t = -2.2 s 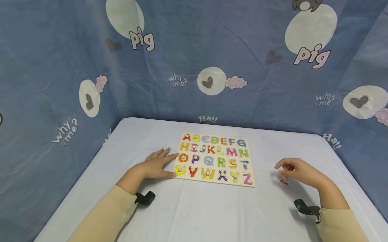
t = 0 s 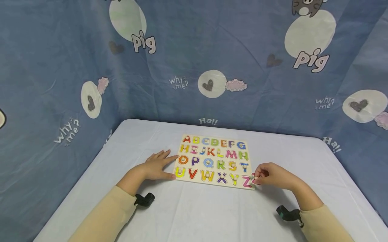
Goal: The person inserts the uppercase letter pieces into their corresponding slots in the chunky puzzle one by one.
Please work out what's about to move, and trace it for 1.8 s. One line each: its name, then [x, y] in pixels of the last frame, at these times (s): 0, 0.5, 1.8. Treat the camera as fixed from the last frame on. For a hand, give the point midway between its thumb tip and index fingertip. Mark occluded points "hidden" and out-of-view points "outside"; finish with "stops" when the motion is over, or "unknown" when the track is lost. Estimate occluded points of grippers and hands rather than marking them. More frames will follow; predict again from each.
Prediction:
pink letter Z puzzle piece: [256, 179] [247, 181] [247, 182]
right hand: [249, 180] [240, 180] [241, 181]

